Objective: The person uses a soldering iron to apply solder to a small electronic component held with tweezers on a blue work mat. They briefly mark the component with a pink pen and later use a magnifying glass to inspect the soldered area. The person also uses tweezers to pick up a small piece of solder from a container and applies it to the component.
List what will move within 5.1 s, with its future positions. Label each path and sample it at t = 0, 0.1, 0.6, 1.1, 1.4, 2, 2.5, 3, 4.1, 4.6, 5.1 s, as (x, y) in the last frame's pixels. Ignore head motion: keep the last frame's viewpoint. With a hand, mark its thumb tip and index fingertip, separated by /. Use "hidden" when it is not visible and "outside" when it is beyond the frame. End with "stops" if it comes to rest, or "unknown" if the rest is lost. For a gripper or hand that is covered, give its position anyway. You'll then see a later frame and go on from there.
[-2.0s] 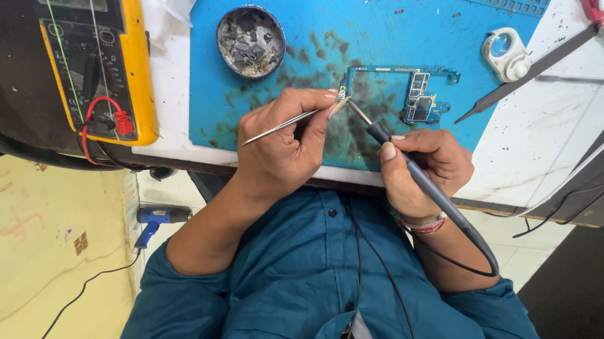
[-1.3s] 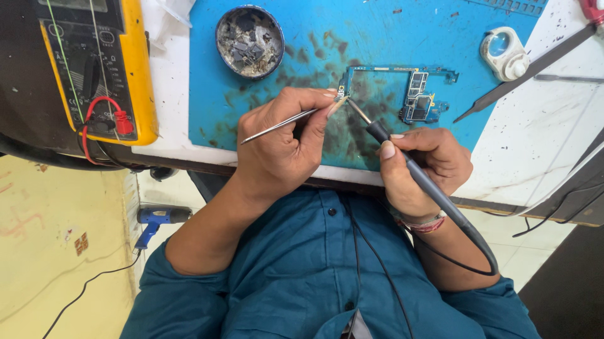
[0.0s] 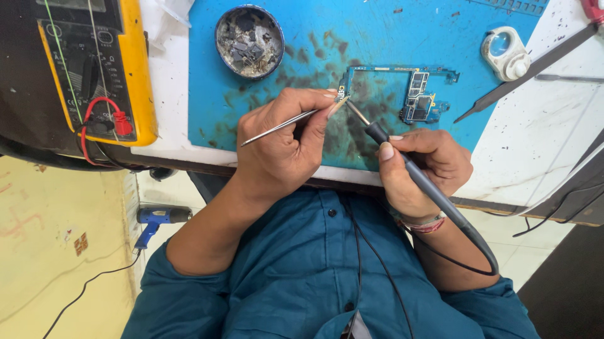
grey soldering iron: (423, 180) (423, 180) (423, 180) (425, 180) (438, 143) (434, 138) (407, 177) stops
blue phone circuit board: (413, 85) (413, 85) (414, 85) (416, 86) (417, 86) (411, 75) stops
right hand: (389, 143)/(401, 143) (387, 143)/(401, 143) (389, 142)/(400, 143) (395, 143)/(405, 141) (405, 126)/(434, 99) (404, 122)/(438, 76) (375, 142)/(388, 138) (370, 140)/(383, 136) stops

